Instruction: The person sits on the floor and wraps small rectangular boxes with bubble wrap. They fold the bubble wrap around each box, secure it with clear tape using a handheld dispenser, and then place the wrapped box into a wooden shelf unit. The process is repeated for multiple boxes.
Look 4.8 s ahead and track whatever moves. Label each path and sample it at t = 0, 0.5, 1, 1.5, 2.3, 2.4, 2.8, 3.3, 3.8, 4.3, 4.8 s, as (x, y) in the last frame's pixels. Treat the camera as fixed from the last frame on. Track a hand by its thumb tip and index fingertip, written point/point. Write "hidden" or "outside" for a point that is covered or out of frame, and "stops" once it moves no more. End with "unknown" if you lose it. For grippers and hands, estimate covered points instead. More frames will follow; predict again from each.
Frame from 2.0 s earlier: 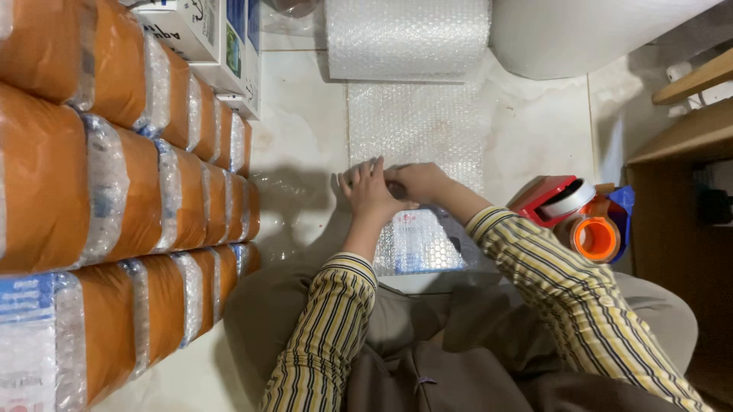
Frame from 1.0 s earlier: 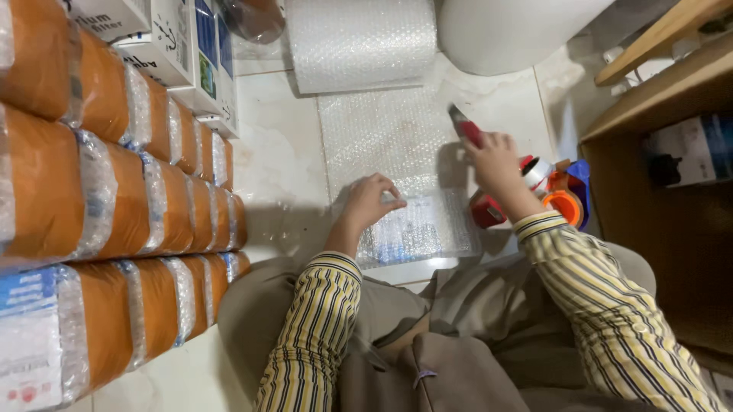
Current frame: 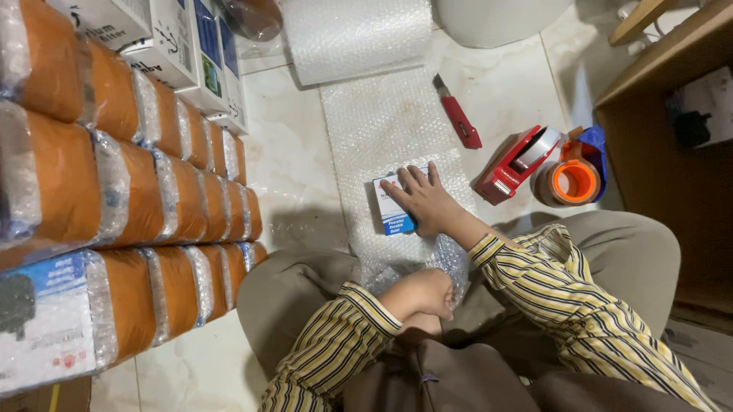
small blue and white box: (403, 204) (402, 202) (408, 189) (409, 207) (406, 217) (406, 219) (410, 235) (409, 240) (406, 198) (409, 209) (400, 212)
cut sheet of bubble wrap: (410, 227) (410, 224) (409, 210) (411, 203) (418, 210) (419, 211) (427, 226) (429, 228) (405, 200) (408, 214) (400, 212)
left hand: (449, 318)/(441, 309) (450, 317)/(442, 309) (424, 213)/(418, 219) (395, 171)/(394, 172) (381, 182)/(383, 180) (371, 186)/(378, 170) (348, 175)/(370, 151) (404, 199)/(406, 197) (399, 175)/(397, 174) (403, 215)/(405, 209) (363, 212)/(377, 206)
right hand: (421, 231)/(384, 183) (419, 232)/(384, 184) (431, 220)/(440, 212) (411, 169)/(409, 158) (393, 199)/(396, 186) (393, 202)/(397, 189) (398, 217)/(401, 204) (398, 223)/(401, 210) (393, 212)/(393, 195) (410, 211)/(408, 212) (415, 209)/(412, 201)

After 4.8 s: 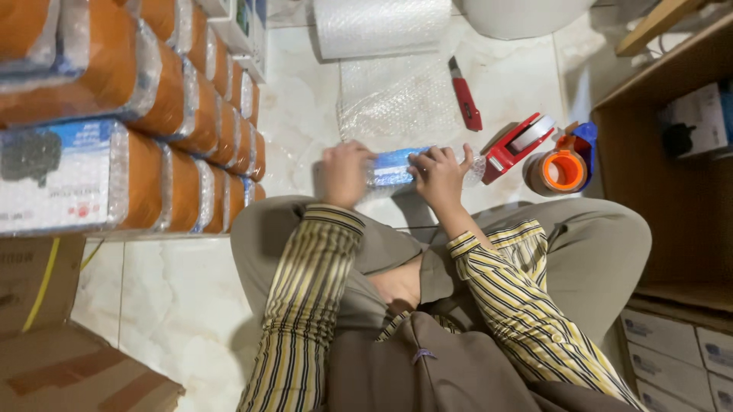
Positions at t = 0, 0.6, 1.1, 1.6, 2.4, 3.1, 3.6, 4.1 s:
left hand: (365, 164)/(378, 160) (410, 174)/(408, 154) (406, 161)/(408, 157) (408, 155)/(410, 156) (407, 161)/(408, 149) (404, 160)/(405, 158) (396, 159)/(398, 148) (404, 160)/(406, 138)
right hand: (412, 171)/(411, 163) (414, 171)/(420, 166) (417, 171)/(420, 168) (412, 167)/(417, 166) (419, 156)/(418, 152) stops

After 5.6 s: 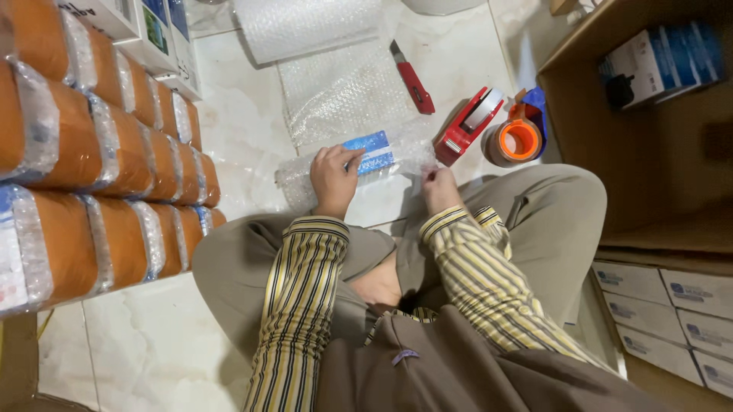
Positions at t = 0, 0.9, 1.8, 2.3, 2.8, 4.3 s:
small blue and white box: (362, 157) (350, 158) (353, 148) (357, 160) (364, 173) (363, 178)
cut sheet of bubble wrap: (357, 162) (350, 163) (350, 139) (357, 154) (363, 165) (362, 175)
left hand: (360, 161)/(364, 153) (358, 164)/(336, 150) (358, 160)/(308, 142) (362, 163)/(351, 153) (364, 167)/(358, 148) (368, 180)/(357, 159)
right hand: (439, 161)/(438, 159) (356, 156)/(371, 158) (368, 135)/(387, 113) (373, 154)/(376, 144) (379, 156)/(399, 141) (368, 175)/(367, 171)

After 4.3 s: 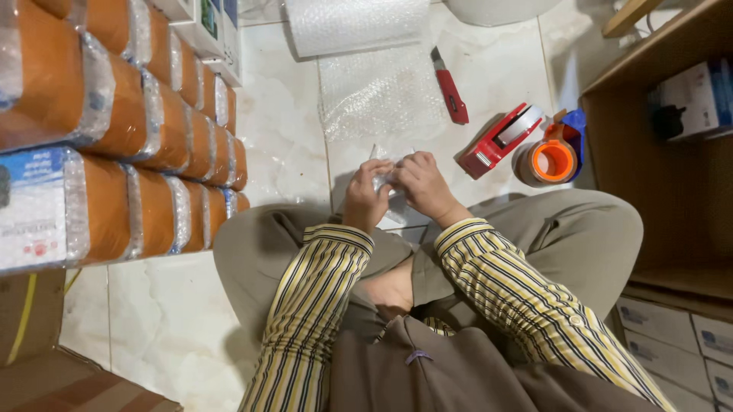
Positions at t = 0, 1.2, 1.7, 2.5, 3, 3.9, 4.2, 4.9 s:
small blue and white box: (387, 183) (394, 175) (393, 176) (396, 178) (400, 174) (392, 177) (390, 173) (400, 170)
cut sheet of bubble wrap: (387, 180) (394, 175) (393, 176) (396, 178) (400, 174) (395, 175) (390, 170) (401, 167)
left hand: (392, 186)/(384, 163) (407, 192)/(406, 179) (406, 192)/(404, 189) (412, 192)/(396, 191) (410, 188)/(391, 173) (403, 207)/(346, 149) (400, 195)/(351, 160) (408, 195)/(357, 167)
right hand: (392, 180)/(392, 176) (468, 164)/(466, 166) (421, 168)/(417, 182) (404, 188)/(419, 196) (432, 175)/(436, 177) (444, 193)/(438, 129) (417, 196)/(405, 159) (474, 148)/(511, 118)

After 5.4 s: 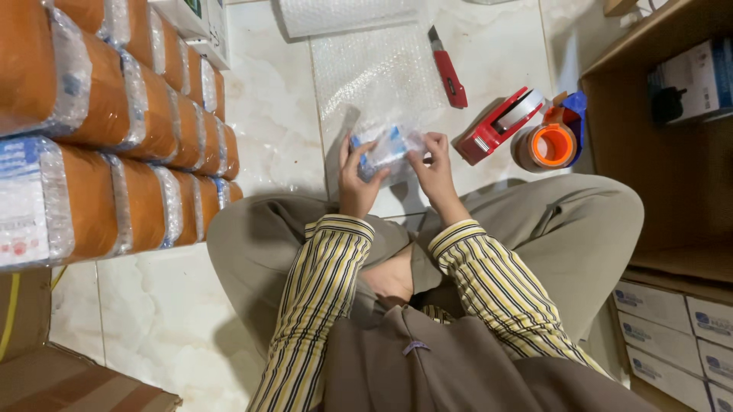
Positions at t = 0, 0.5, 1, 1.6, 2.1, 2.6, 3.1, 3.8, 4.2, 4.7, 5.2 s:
left hand: (391, 170)/(373, 144) (392, 166)/(380, 161) (390, 157)/(382, 151) (377, 142)/(378, 128) (379, 145)/(390, 132) (396, 165)/(400, 143) (387, 156)/(390, 158) (397, 165)/(391, 151) (397, 173)/(391, 158) (403, 174)/(400, 161) (402, 181)/(382, 161)
right hand: (407, 151)/(412, 135) (404, 152)/(407, 153) (400, 145)/(430, 132) (396, 152)/(399, 135) (391, 163)/(387, 154) (391, 155)/(390, 152) (395, 152)/(397, 142) (481, 137)/(494, 130) (483, 143)/(481, 147) (445, 139)/(443, 141) (394, 158)/(412, 173)

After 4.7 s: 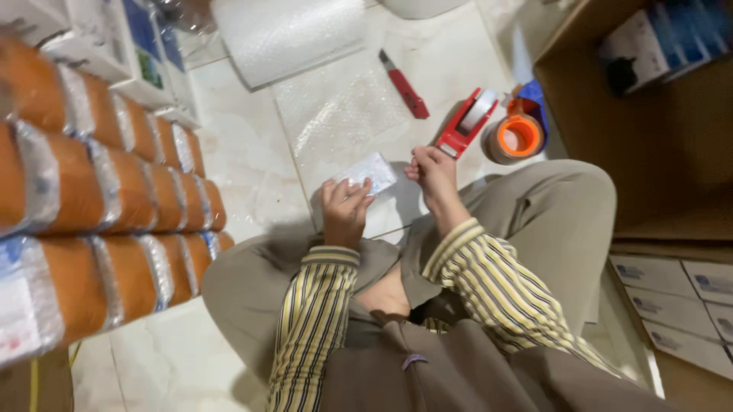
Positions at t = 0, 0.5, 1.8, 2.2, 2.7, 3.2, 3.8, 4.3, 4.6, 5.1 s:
small blue and white box: (366, 179) (363, 182) (369, 186) (368, 187) (348, 191) (293, 184) (301, 190) (315, 194) stops
cut sheet of bubble wrap: (366, 179) (363, 182) (369, 186) (368, 187) (348, 191) (293, 184) (301, 190) (315, 194) stops
blue and orange dispenser with brown tape: (519, 128) (519, 128) (528, 113) (420, 172) (387, 196) (366, 197) (367, 204) (362, 204) (373, 211) (385, 206)
left hand: (377, 196)/(371, 184) (378, 202)/(353, 187) (374, 208)/(367, 170) (374, 210)/(369, 170) (363, 217)/(355, 163) (336, 192)/(335, 167) (294, 210)/(293, 166) (317, 218)/(320, 176) (313, 221)/(318, 165) (322, 215)/(318, 176)
right hand: (413, 153)/(412, 155) (365, 182)/(385, 193) (531, 111)/(555, 105) (437, 193)/(414, 148) (410, 225)/(376, 182) (386, 219)/(355, 186) (385, 227)/(355, 195) (383, 230)/(349, 190) (389, 233)/(357, 199) (404, 228)/(368, 189)

